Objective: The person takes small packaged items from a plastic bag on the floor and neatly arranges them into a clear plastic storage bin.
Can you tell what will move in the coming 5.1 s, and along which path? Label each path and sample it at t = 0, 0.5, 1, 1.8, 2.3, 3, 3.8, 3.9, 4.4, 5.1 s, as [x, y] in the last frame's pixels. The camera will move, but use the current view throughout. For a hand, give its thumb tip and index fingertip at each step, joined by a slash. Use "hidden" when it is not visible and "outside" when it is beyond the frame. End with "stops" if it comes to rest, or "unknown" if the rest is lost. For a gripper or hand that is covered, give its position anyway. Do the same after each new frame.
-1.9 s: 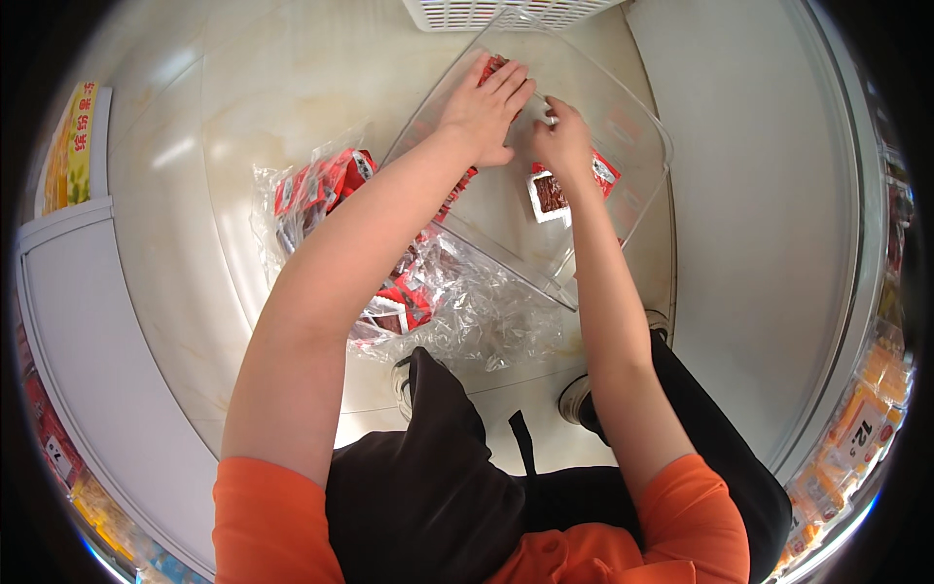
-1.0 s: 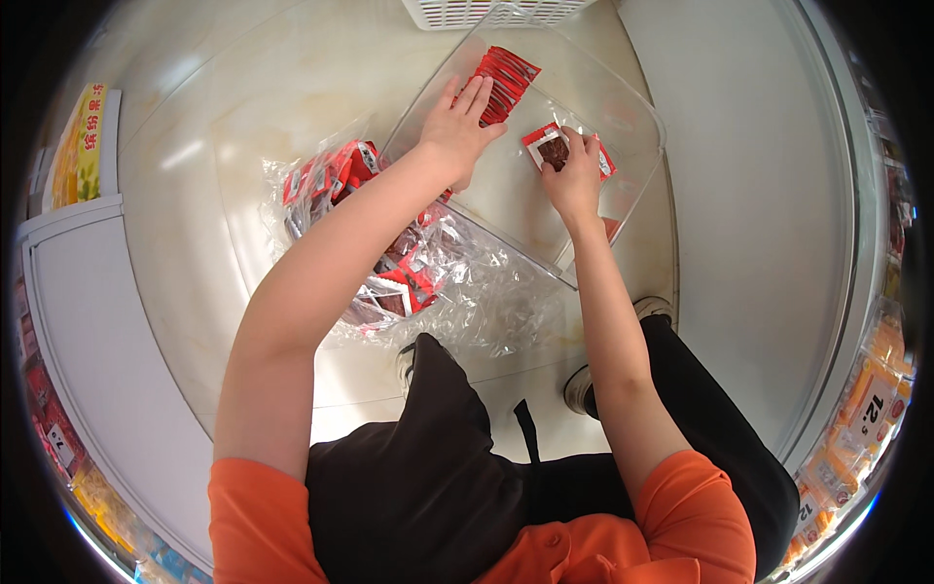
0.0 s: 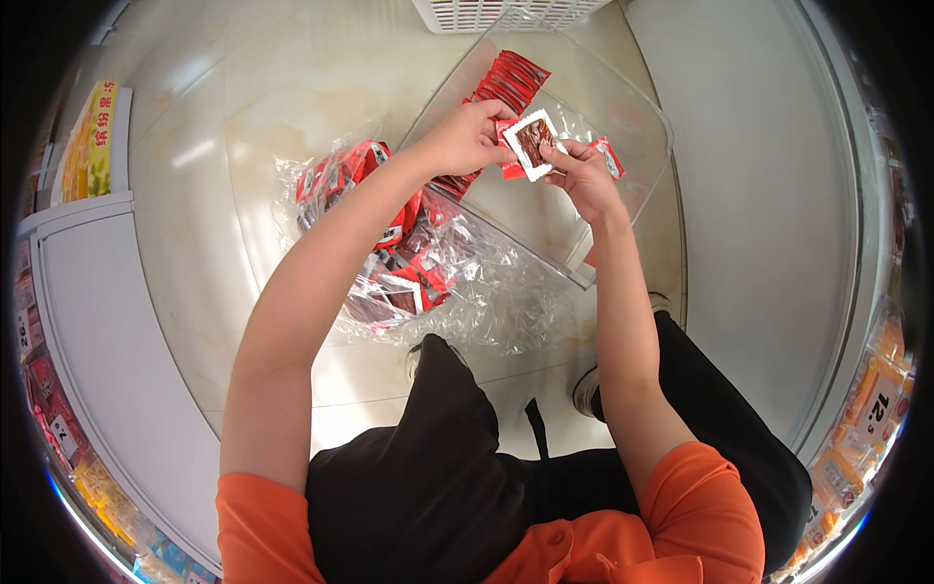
red snack packet: [509, 150] [506, 136] [508, 156] [520, 204] [495, 221] hidden hidden hidden hidden hidden
red snack packet: [534, 143] [527, 128] [530, 140] [518, 200] [499, 219] hidden hidden hidden hidden hidden
red snack packet: [607, 158] [607, 158] [607, 158] [607, 158] [607, 158] [575, 165] [513, 204] [506, 209] hidden hidden
left hand: [515, 157]/[518, 122] [523, 153]/[525, 121] [525, 157]/[532, 132] [540, 137]/[538, 149] [511, 206]/[498, 209] [504, 202]/[481, 203] [511, 183]/[504, 189] [509, 187]/[497, 194] [508, 194]/[493, 200] [505, 196]/[491, 198]
right hand: [546, 144]/[540, 147] [536, 145]/[538, 126] [531, 159]/[538, 121] [532, 214]/[536, 205] [530, 230]/[518, 215] [569, 177]/[591, 163] [500, 216]/[501, 209] [510, 220]/[514, 216] [398, 259]/[384, 239] [431, 269]/[417, 249]

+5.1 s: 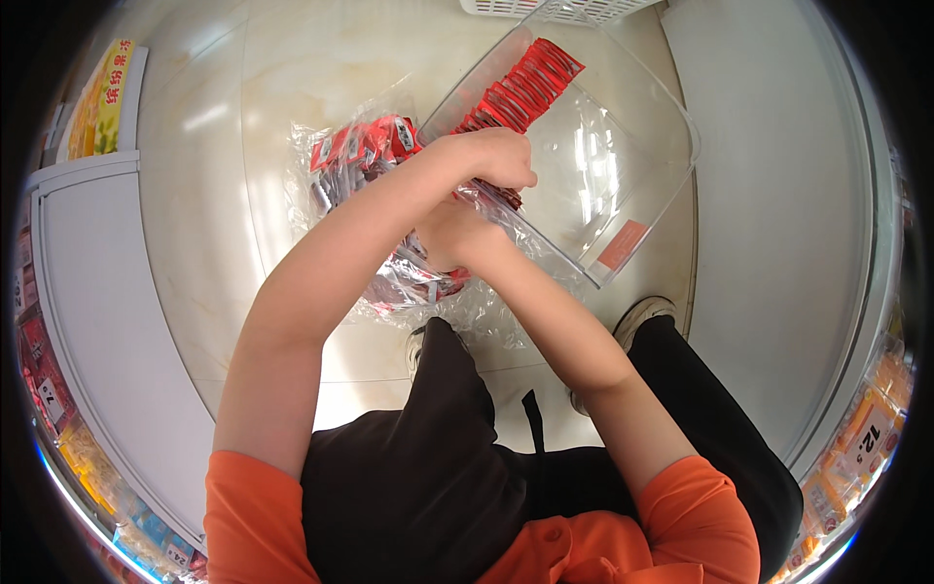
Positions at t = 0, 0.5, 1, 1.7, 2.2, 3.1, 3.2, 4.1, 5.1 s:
handful of red snack packets: hidden hidden hidden hidden hidden [443, 253] [454, 246] [607, 140] hidden
red snack packet: hidden hidden hidden hidden hidden hidden hidden [572, 154] [553, 143]
left hand: [525, 183]/[509, 184] [525, 185]/[509, 184] [526, 184]/[509, 184] [526, 185]/[508, 183] [523, 185]/[504, 184] [530, 186]/[513, 189] [529, 186]/[512, 189] [521, 205]/[498, 198] [516, 202]/[492, 192]
right hand: [441, 251]/[428, 229] [440, 249]/[428, 237] [439, 262]/[427, 250] [404, 230]/[404, 218] [386, 228]/[390, 212] [431, 250]/[443, 223] [438, 248]/[453, 216] [601, 142]/[625, 126] [538, 156]/[561, 142]

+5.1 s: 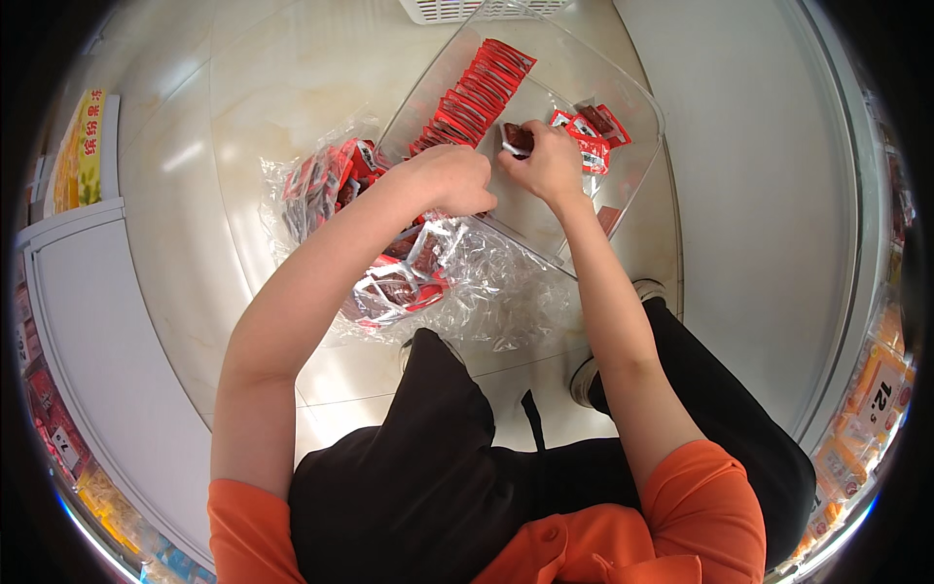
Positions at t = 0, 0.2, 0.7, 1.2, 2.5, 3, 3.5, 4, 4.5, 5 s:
red snack packet: [518, 140] [528, 134] [532, 150] [497, 185] hidden hidden hidden hidden hidden hidden
red snack packet: hidden [510, 151] [510, 151] [510, 151] [507, 161] [490, 185] hidden hidden hidden hidden
red snack packet: hidden hidden hidden [539, 150] [539, 150] [539, 150] [532, 167] [502, 190] [501, 188] [507, 194]
left hand: [485, 205]/[461, 197] [484, 202]/[459, 198] [486, 201]/[459, 199] [471, 161]/[476, 160] [475, 182]/[464, 182] [479, 182]/[478, 178] [476, 191]/[472, 186] [465, 138]/[466, 137] [472, 145]/[475, 144] [467, 165]/[471, 168]
right hand: [504, 155]/[526, 137] [516, 137]/[531, 134] [539, 151]/[542, 145] [499, 200]/[492, 179] [517, 167]/[518, 157] [503, 177]/[504, 167] [529, 182]/[549, 165] [492, 209]/[488, 179] [497, 207]/[500, 183] [508, 223]/[492, 184]

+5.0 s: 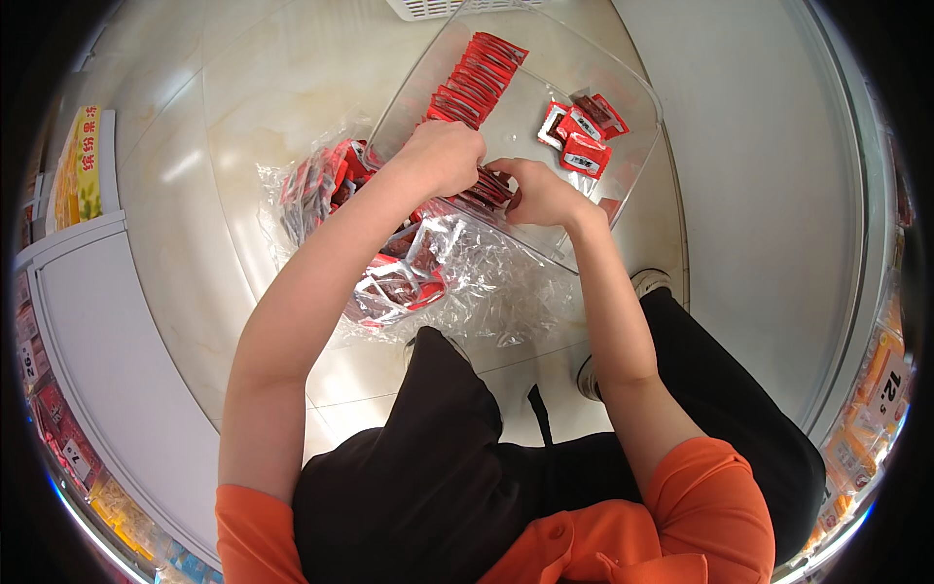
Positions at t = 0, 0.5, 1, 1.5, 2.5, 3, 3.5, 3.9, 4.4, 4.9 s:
red snack packet: [582, 126] [582, 126] [582, 126] [582, 126] [582, 126] [570, 125] [534, 126] [497, 151] [489, 180] hidden
red snack packet: [584, 156] [584, 156] [584, 156] [584, 156] [584, 156] [584, 156] [584, 156] [584, 156] [584, 156] [557, 174]
left hand: [463, 160]/[467, 163] [466, 156]/[477, 158] [470, 166]/[476, 166] [474, 175]/[479, 173] [476, 174]/[473, 176] [474, 175]/[468, 177] [471, 174]/[468, 177] [467, 173]/[462, 171] [477, 152]/[471, 150] [477, 174]/[475, 172]
right hand: [507, 217]/[489, 178] [502, 213]/[486, 170] [510, 208]/[501, 181] [517, 213]/[510, 185] [549, 167]/[547, 141] [557, 131]/[578, 117] [533, 124]/[546, 120] [510, 157]/[510, 149] [499, 184]/[494, 171] [563, 178]/[566, 148]

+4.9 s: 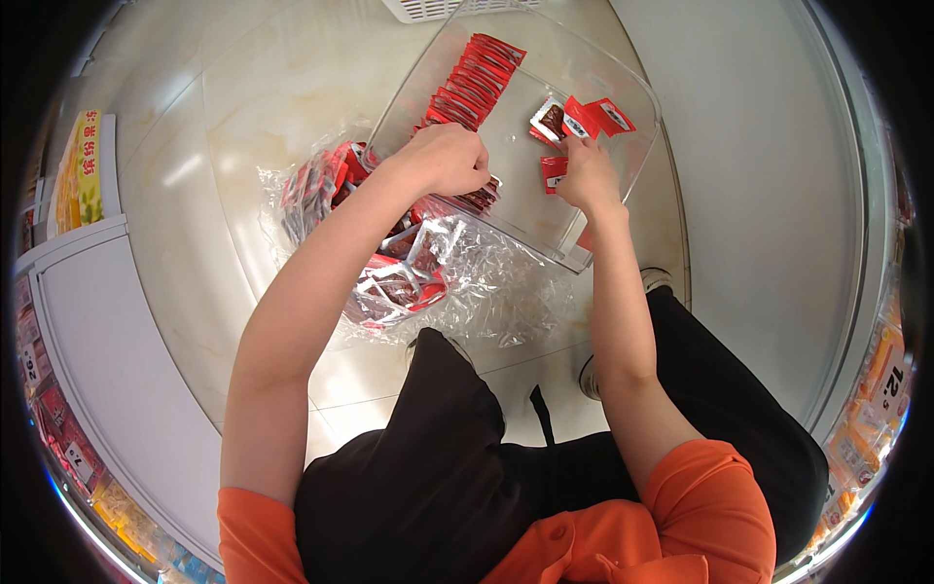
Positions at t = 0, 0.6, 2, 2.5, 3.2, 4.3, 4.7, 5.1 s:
red snack packet: [556, 174] [523, 146] hidden hidden hidden hidden hidden hidden
red snack packet: hidden hidden [528, 164] [509, 142] [492, 174] hidden hidden hidden
red snack packet: [550, 120] [550, 120] [550, 120] [550, 120] [550, 120] [546, 127] [548, 134] [518, 143]
right hand: [562, 177]/[565, 148] [522, 152]/[530, 144] [537, 155]/[542, 141] [525, 155]/[532, 155] [517, 174]/[511, 166] [541, 132]/[550, 111] [546, 141]/[556, 103] [519, 156]/[530, 107]

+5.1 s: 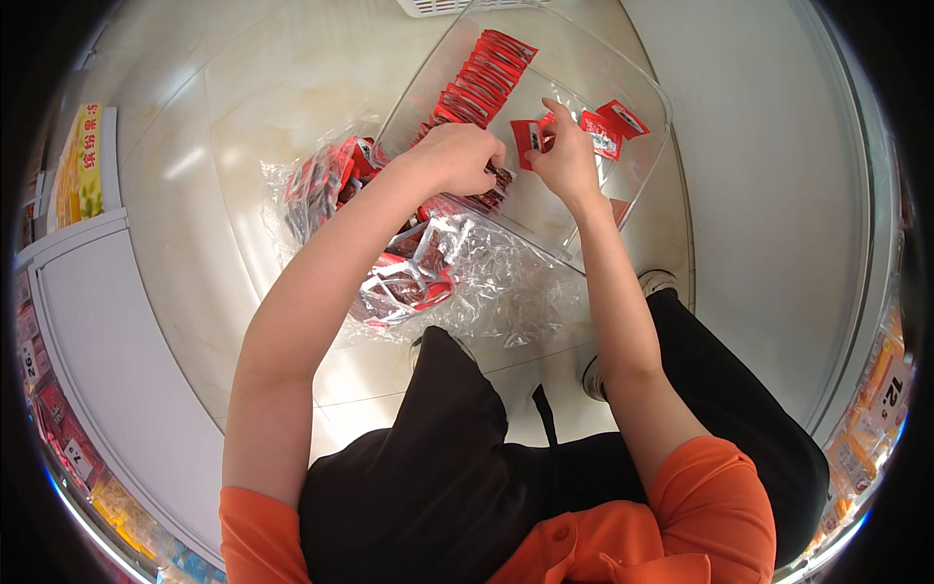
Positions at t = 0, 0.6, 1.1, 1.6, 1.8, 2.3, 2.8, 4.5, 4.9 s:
red snack packet: [531, 142] [527, 168] [512, 179] hidden hidden hidden hidden hidden hidden
red snack packet: [547, 140] [547, 140] [547, 140] [546, 138] [548, 136] [524, 137] [506, 166] hidden hidden
red snack packet: [601, 136] [601, 136] [601, 136] [601, 136] [601, 136] [601, 136] [601, 136] [558, 140] hidden
left hand: [486, 179]/[493, 165] [483, 175]/[493, 149] [477, 182]/[493, 159] [487, 189]/[497, 167] [488, 190]/[497, 167] [489, 180]/[492, 143] [486, 183]/[500, 149] [489, 186]/[505, 155] [488, 191]/[501, 157]
right hand: [528, 154]/[540, 105] [524, 184]/[514, 164] [519, 203]/[505, 170] [552, 153]/[568, 128] [548, 154]/[561, 142] [531, 147]/[535, 140] [521, 167]/[518, 156] [554, 139]/[554, 123] [614, 130]/[613, 115]

